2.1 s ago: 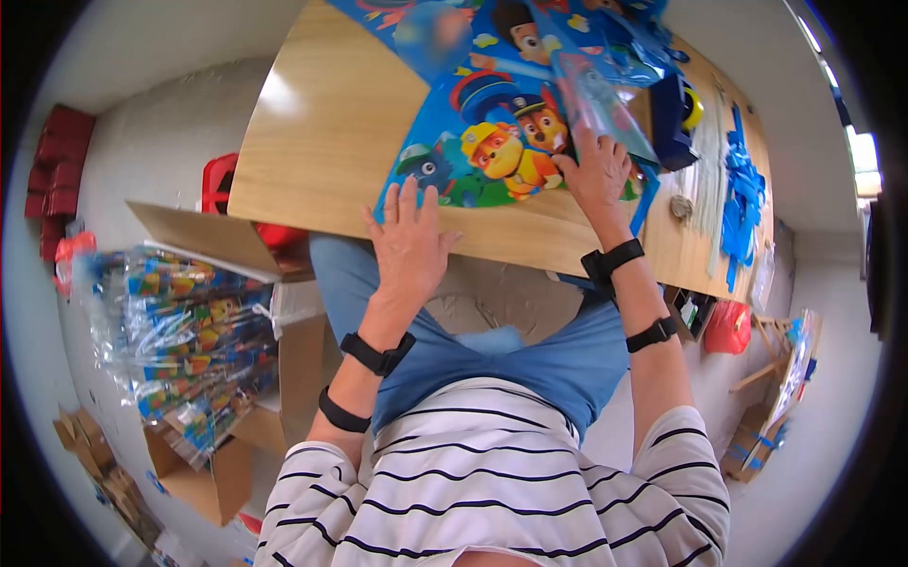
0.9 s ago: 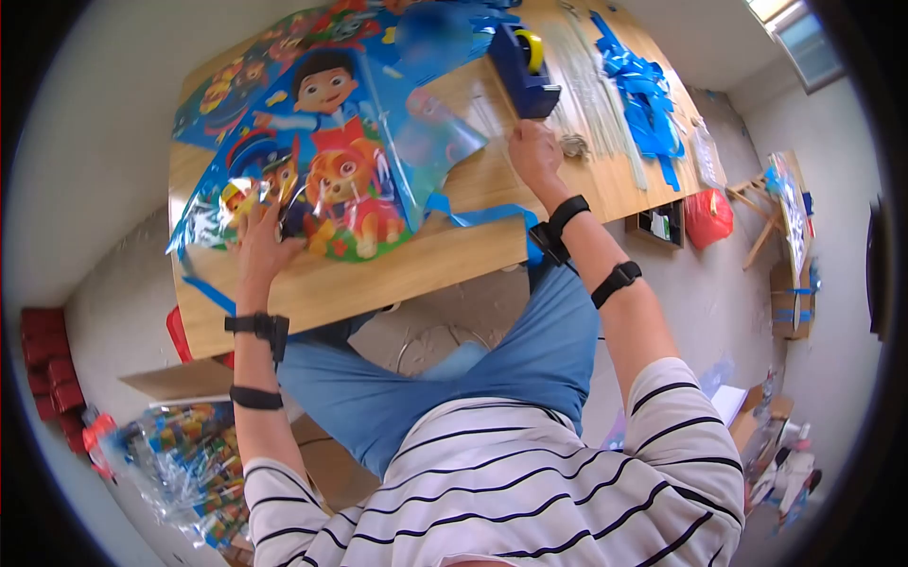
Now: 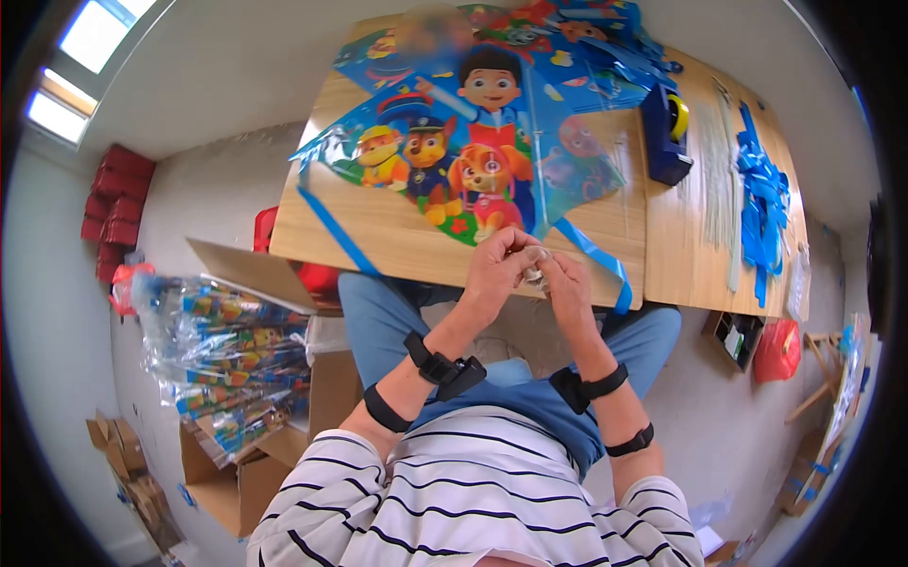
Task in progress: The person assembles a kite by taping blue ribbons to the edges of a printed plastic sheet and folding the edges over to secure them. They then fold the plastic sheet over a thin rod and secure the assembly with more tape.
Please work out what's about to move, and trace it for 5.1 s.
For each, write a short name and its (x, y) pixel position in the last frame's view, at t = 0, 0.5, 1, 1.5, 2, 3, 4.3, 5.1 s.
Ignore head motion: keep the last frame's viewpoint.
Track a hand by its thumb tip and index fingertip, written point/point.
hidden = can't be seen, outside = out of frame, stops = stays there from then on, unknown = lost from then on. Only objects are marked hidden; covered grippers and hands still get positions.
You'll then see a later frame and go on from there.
small crumpled beige wad: (535, 265) (481, 322) (376, 361) (688, 249) (587, 313) (587, 313) (722, 236) (742, 280)
left hand: (532, 248)/(533, 244) (497, 272)/(495, 270) (487, 274)/(485, 273) outside/(573, 563) outside outside (467, 228)/(463, 192) (630, 252)/(625, 251)
right hand: (538, 253)/(530, 265) (508, 281)/(507, 291) (494, 288)/(490, 284) (697, 241)/(713, 235) (598, 241)/(606, 233) (578, 237)/(591, 230) (693, 241)/(695, 238) (642, 259)/(637, 263)

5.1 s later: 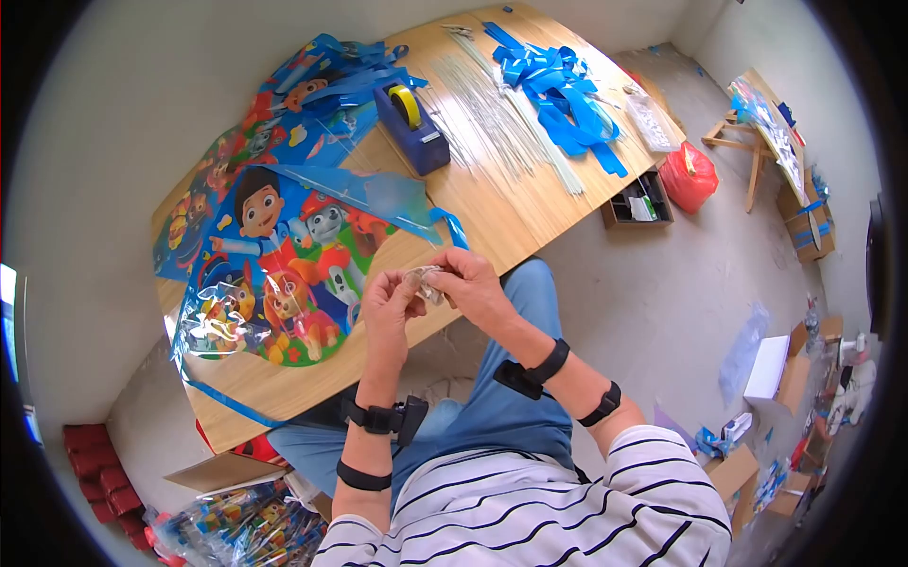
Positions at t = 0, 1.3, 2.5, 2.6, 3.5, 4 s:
small crumpled beige wad: (427, 285) (499, 202) (513, 204) stops
blue ribbon strip: hidden hidden (561, 128) (559, 127) (381, 318) (338, 410)
left hand: (414, 277)/(412, 278) (370, 357)/(364, 355) (367, 369)/(359, 365) (371, 369)/(364, 363) (340, 357)/(343, 344) (259, 407)/(255, 386)
right hand: (428, 274)/(430, 278) (509, 183)/(510, 181) (568, 147)/(577, 137) (566, 142)/(574, 133) (391, 398)/(388, 388) (387, 411)/(397, 408)

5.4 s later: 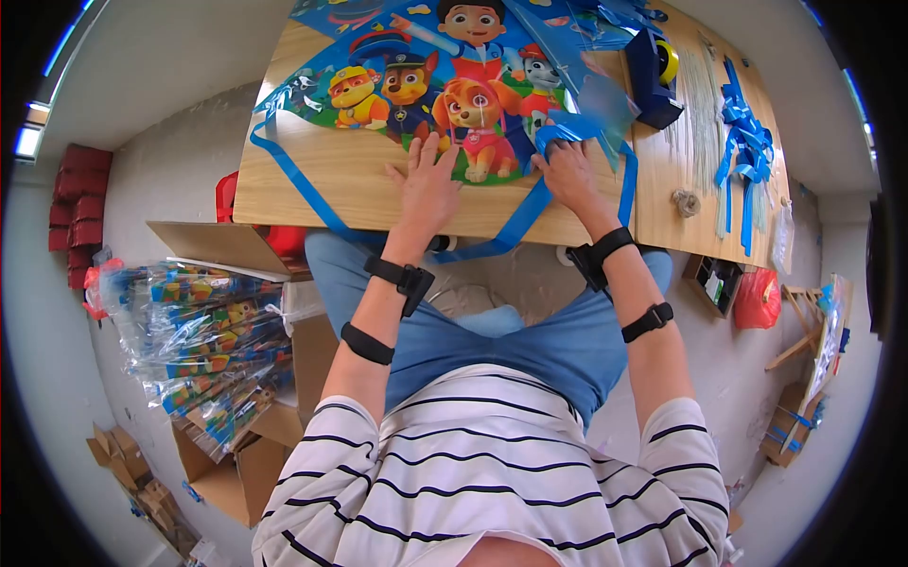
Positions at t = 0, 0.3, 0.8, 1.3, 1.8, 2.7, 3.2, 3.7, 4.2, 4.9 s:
blue ribbon strip: (531, 207) (552, 185) (476, 246) (447, 202) (453, 235) (456, 273) (475, 252) stops
left hand: (457, 188)/(454, 148) (457, 177)/(448, 142) (474, 206)/(488, 193) (461, 211)/(470, 205) (462, 208)/(458, 197) (466, 217)/(466, 188) stops
right hand: (535, 161)/(543, 146) (525, 185)/(522, 179) (475, 300)/(480, 308) (465, 264)/(455, 244) (447, 255)/(443, 252) (446, 254)/(449, 259) (482, 170)/(487, 163) (481, 178)/(485, 168) (480, 177)/(486, 169) (476, 172)/(487, 168)

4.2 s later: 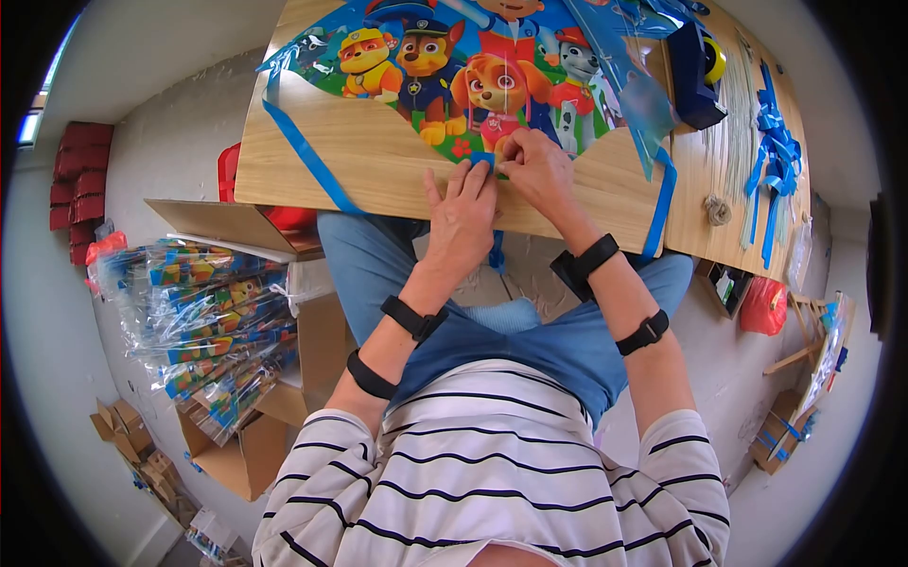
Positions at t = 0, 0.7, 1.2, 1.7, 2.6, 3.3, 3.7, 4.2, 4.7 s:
blue ribbon strip: (497, 248) (497, 249) (495, 251) (495, 251) (514, 241) (532, 243) stops
right hand: (505, 165)/(512, 156) (501, 160)/(513, 156) (492, 158)/(510, 156) (493, 158)/(510, 156) (719, 108)/(728, 112) (724, 114)/(721, 115) (721, 136)/(718, 139) (710, 123)/(709, 127) (705, 124)/(706, 129)

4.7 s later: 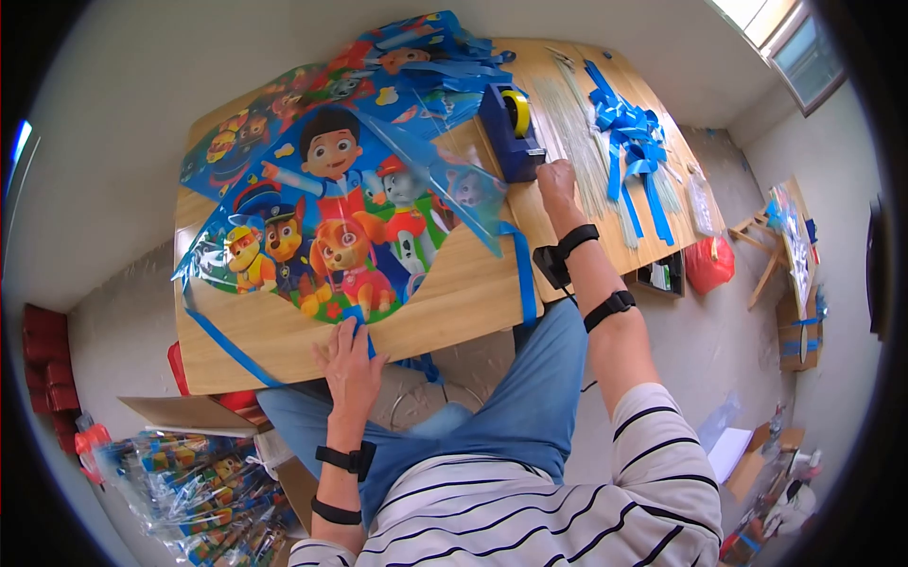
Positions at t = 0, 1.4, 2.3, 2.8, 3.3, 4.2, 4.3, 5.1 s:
blue ribbon strip: (417, 364) (397, 374) (352, 315) (352, 315) (352, 316) (378, 381) stops
piece of clear tape: (541, 162) (399, 238) (352, 295) (355, 295) (354, 298) hidden hidden hidden
left hand: (382, 361)/(364, 330) (380, 358)/(360, 328) (380, 357)/(356, 329) (380, 357)/(356, 328) (380, 357)/(356, 329) (371, 348)/(348, 317) stops
right hand: (541, 168)/(545, 171) (405, 245)/(403, 243) (356, 301)/(360, 298) (360, 299)/(364, 293) (358, 295)/(364, 291) (360, 300)/(364, 291) (360, 299)/(363, 290) (353, 297)/(363, 287)

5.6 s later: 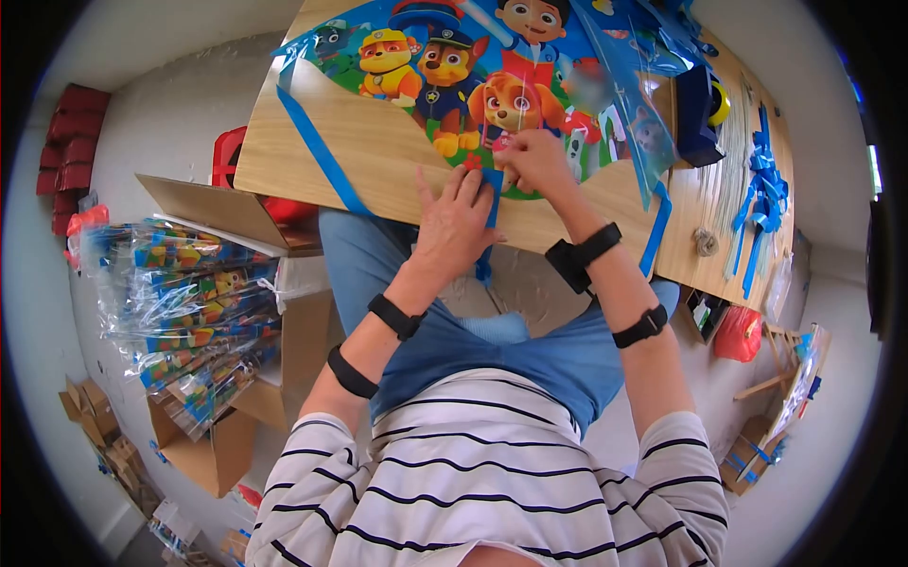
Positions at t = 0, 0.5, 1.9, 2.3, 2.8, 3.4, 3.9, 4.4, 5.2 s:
cartoon-printed plastic kite sheet: (525, 68) (506, 67) stops
blue ribbon strip: (485, 255) (450, 245) (444, 200) stops
blue ribbon strip: hidden hidden (746, 211) (754, 214) (697, 244) (512, 270) (452, 268) (469, 277) (506, 310)
left hand: (498, 235)/(491, 183) (452, 237)/(440, 192) (523, 287)/(536, 257) (535, 288)/(549, 259) (619, 269)/(619, 261) (154, 226)/(178, 199) (468, 263)/(464, 268) (483, 270)/(489, 265) (521, 324)/(503, 318)
right hand: (493, 164)/(505, 164) (573, 189)/(584, 158) (737, 229)/(737, 230) (746, 229)/(745, 232) (583, 332)/(590, 321) (529, 326)/(526, 300) (614, 504)/(618, 491) unknown

